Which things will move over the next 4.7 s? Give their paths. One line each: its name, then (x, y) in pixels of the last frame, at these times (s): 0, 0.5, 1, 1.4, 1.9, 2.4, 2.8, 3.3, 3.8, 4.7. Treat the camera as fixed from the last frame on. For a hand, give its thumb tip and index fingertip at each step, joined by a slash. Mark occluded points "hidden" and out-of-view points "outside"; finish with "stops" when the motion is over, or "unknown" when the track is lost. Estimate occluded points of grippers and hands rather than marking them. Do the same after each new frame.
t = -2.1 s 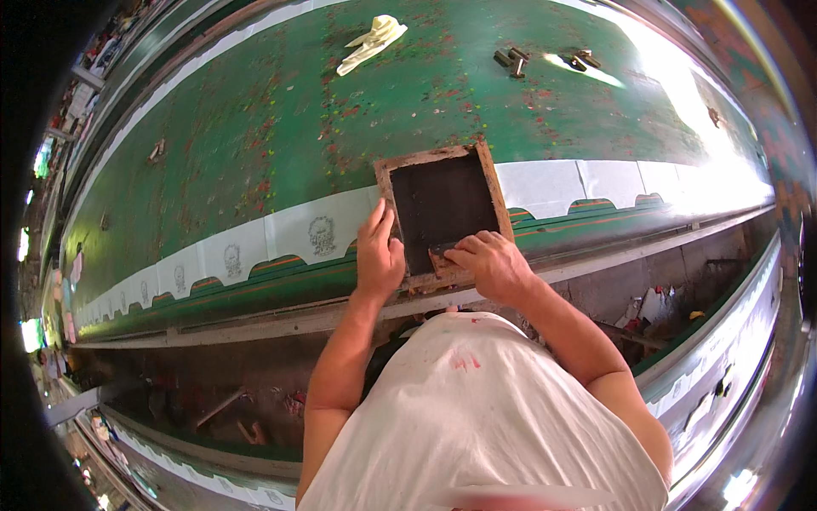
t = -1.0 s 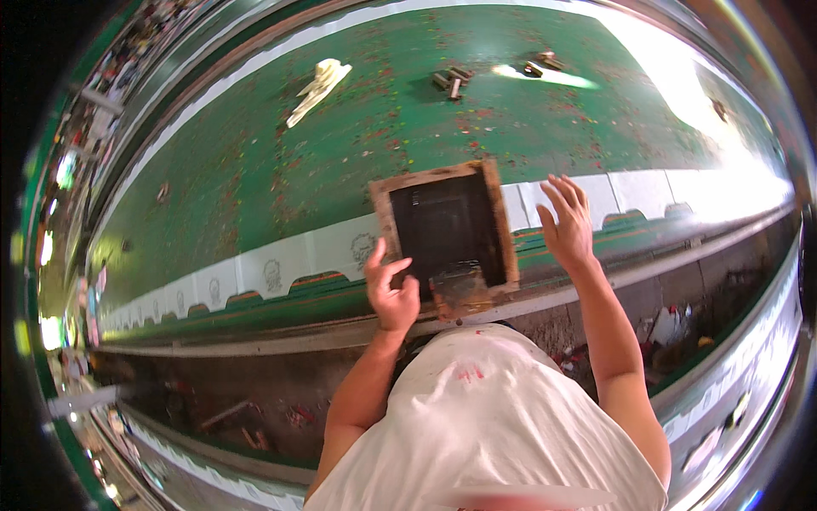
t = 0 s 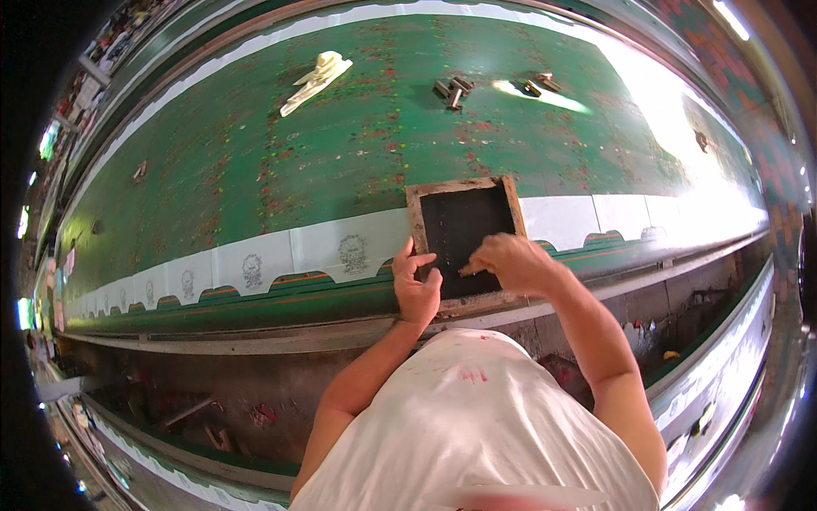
wooden screen-printing frame: (468, 245) (468, 246) (470, 244) (474, 235) (561, 230) (561, 232) (563, 231) (564, 231) (566, 230) (624, 225)
small wooden squeegee: (483, 266) (473, 208) (475, 289) (485, 292) (569, 276) (578, 276) (570, 203) (573, 248) (570, 274) (637, 262)
left hand: (433, 271)/(433, 259) (428, 266)/(428, 252) (432, 267)/(428, 247) (432, 271)/(434, 255) (525, 259)/(531, 247) (529, 259)/(533, 247) (530, 251)/(530, 238) (529, 249)/(530, 235) (527, 258)/(532, 240) (601, 247)/(608, 235)
right hand: (494, 270)/(472, 268) (478, 216)/(456, 207) (479, 306)/(464, 290) (524, 283)/(530, 264) (599, 272)/(602, 258) (583, 289)/(574, 273) (578, 207)/(565, 197) (585, 255)/(567, 243) (592, 282)/(594, 263) (641, 282)/(643, 265)

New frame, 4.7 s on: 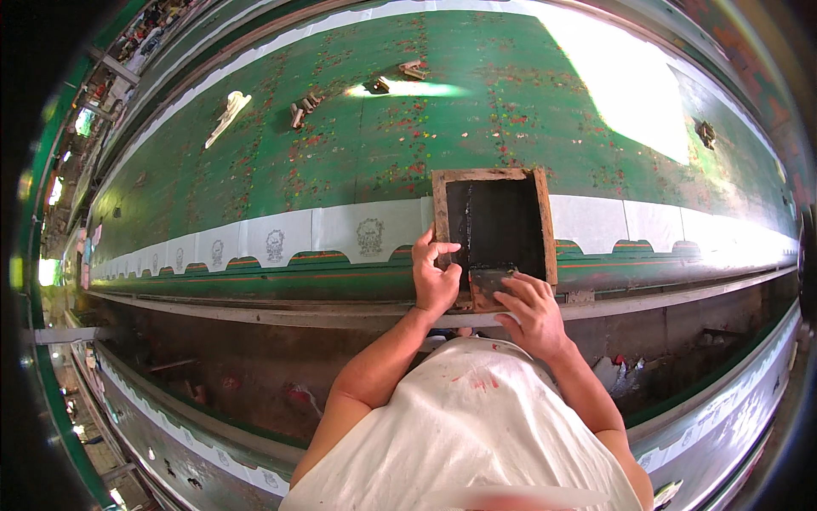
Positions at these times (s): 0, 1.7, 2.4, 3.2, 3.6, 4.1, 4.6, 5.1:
wooden screen-printing frame: (493, 236) (491, 241) (589, 233) (588, 237) (590, 238) (590, 237) (603, 231) (658, 235)
small wooden squeegee: (493, 289) (492, 294) (593, 283) (605, 241) (599, 202) (599, 275) (607, 283) (660, 279)
left hand: (449, 264)/(454, 249) (449, 268)/(450, 243) (551, 261)/(560, 243) (551, 249)/(550, 234) (550, 247)/(547, 227) (552, 249)/(550, 226) (562, 258)/(572, 238) (629, 258)/(640, 245)
right hand: (501, 319)/(499, 295) (515, 305)/(516, 282) (624, 291)/(628, 275) (613, 242)/(602, 239) (605, 206)/(590, 197) (611, 288)/(596, 272) (638, 283)/(642, 267) (678, 286)/(682, 272)

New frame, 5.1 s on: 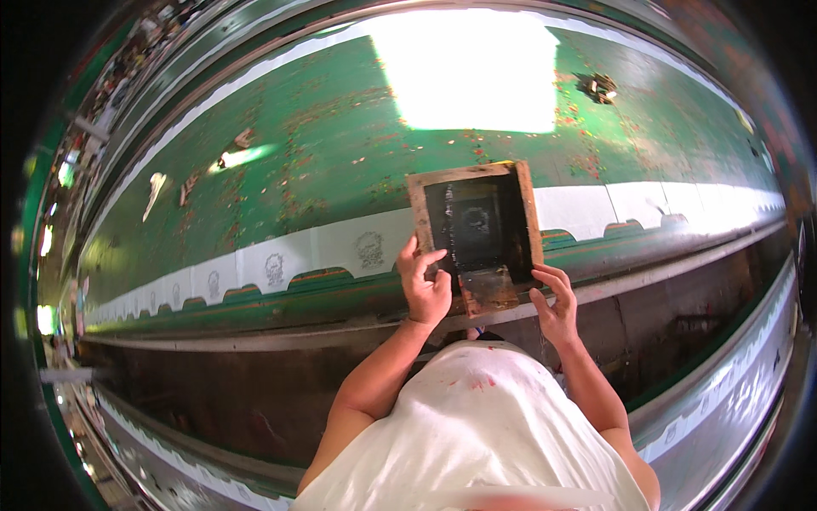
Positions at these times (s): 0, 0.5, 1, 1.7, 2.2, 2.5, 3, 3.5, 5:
wooden screen-printing frame: (476, 235) (485, 235) (485, 237) (484, 240) (483, 235) (536, 221) (584, 221) (579, 223) (567, 221)
small wooden squeegee: (488, 289) (495, 284) (481, 210) (488, 266) (494, 285) (547, 275) (594, 266) (597, 248) (575, 269)
left hand: (436, 270)/(441, 254) (446, 265)/(447, 249) (444, 259)/(442, 242) (444, 259)/(441, 240) (444, 267)/(443, 245) (498, 257)/(505, 240) (548, 249)/(554, 234) (549, 246)/(551, 231) (536, 251)/(535, 230)
right hand: (531, 292)/(533, 274) (503, 300)/(490, 280) (489, 210)/(473, 212) (505, 274)/(480, 260) (525, 284)/(529, 259) (583, 271)/(585, 254) (618, 273)/(619, 255) (610, 248)/(594, 243) (623, 262)/(625, 235)

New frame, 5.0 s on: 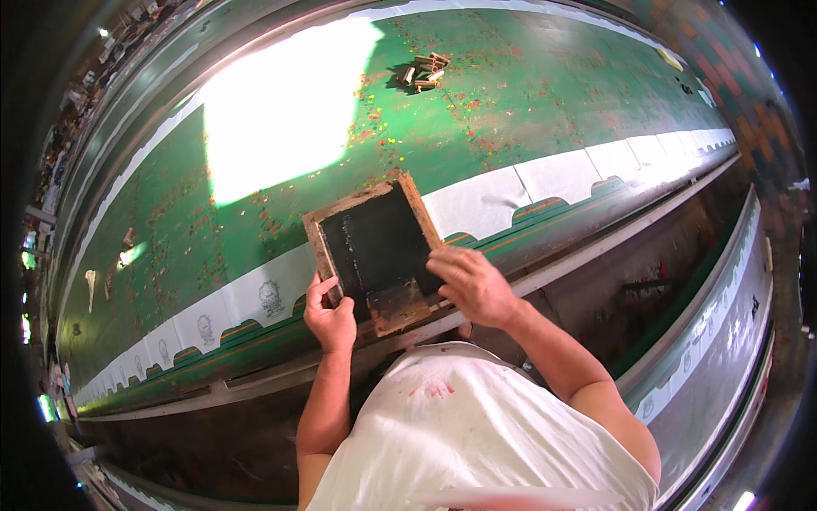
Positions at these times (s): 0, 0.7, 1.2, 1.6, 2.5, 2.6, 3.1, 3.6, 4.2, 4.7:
wooden screen-printing frame: (378, 254) (389, 229) (488, 215) (486, 216) (481, 220) (480, 218) (483, 216) (503, 205) (571, 185) (569, 186)
small wooden squeegee: (398, 307) (417, 282) (510, 260) (510, 257) (481, 185) (486, 202) (502, 260) (522, 255) (588, 226) (593, 216)
left hand: (345, 298)/(334, 279) (361, 288)/(339, 275) (459, 252)/(458, 238) (456, 252)/(452, 238) (439, 247)/(427, 227) (441, 246)/(429, 227) (446, 244)/(433, 226) (467, 251)/(466, 229) (543, 218)/(546, 201) (548, 216)/(548, 199)
right hand: (442, 294)/(432, 264) (527, 235)/(517, 214) (553, 241)/(550, 225) (532, 267)/(516, 253) (499, 184)/(475, 179) (503, 200)/(480, 196) (518, 271)/(501, 259) (563, 245)/(560, 226) (613, 225)/(612, 209) (604, 221)/(594, 210)

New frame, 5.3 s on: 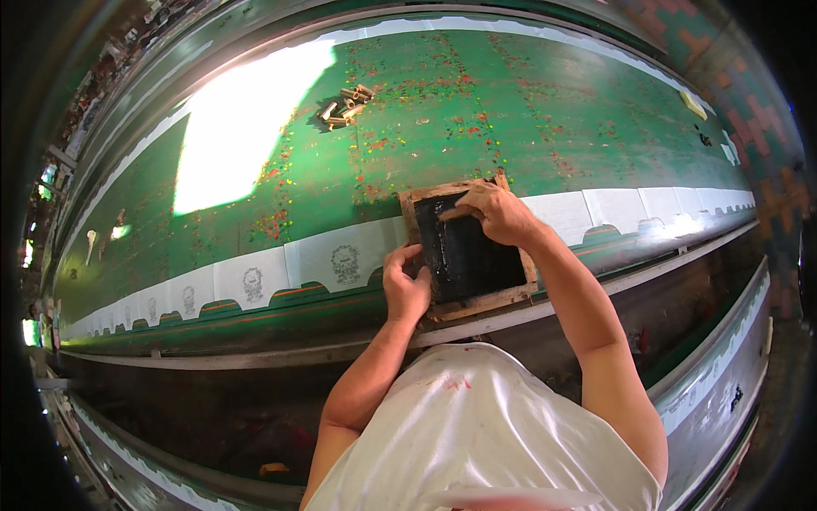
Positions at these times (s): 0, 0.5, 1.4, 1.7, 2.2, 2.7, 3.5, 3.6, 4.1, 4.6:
wooden screen-printing frame: (467, 249) (459, 246) (463, 243) (506, 230) (560, 227) (558, 231) (557, 233) (556, 232) (557, 231) (590, 216)
small wooden squeegee: (461, 211) (466, 262) (479, 295) (524, 285) (582, 270) (585, 266) (570, 224) (571, 242) (576, 270) (604, 266)
left hand: (424, 269)/(418, 248) (412, 269)/(398, 245) (418, 284)/(415, 257) (466, 272)/(470, 253) (528, 259)/(533, 245) (526, 259)/(527, 242) (522, 249)/(510, 223) (521, 249)/(510, 222) (524, 254)/(516, 228) (560, 252)/(565, 232)
right hand: (479, 211)/(459, 203) (482, 269)/(461, 258) (522, 289)/(524, 266) (556, 286)/(558, 265) (600, 283)/(601, 267) (590, 269)/(579, 259) (576, 228)/(561, 222) (580, 249)/(565, 237) (584, 292)/(573, 273) (627, 265)/(629, 247)

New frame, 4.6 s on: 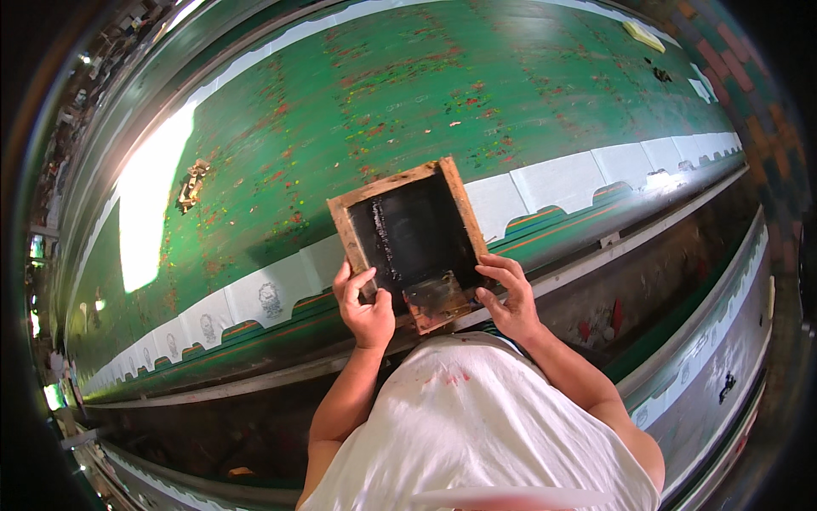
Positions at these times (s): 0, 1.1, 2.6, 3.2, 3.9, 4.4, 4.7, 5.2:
wooden screen-printing frame: (410, 240) (479, 225) (478, 224) (563, 197) stops
small wooden squeegee: (435, 300) (502, 262) (499, 274) (583, 243) (591, 229) (564, 155) (579, 198) (590, 236)
left hand: (377, 290)/(372, 271) (445, 264)/(442, 245) (441, 265)/(433, 236) (532, 234)/(534, 215) (537, 222)/(529, 204) (533, 213)/(513, 189) (531, 216)/(514, 188) (534, 217)/(520, 193)
right hand: (478, 293)/(479, 268) (513, 259)/(494, 259) (530, 268)/(528, 243) (613, 234)/(612, 219) (604, 231)/(592, 224) (577, 158)/(559, 151) (589, 204)/(574, 194) (601, 250)/(591, 234)

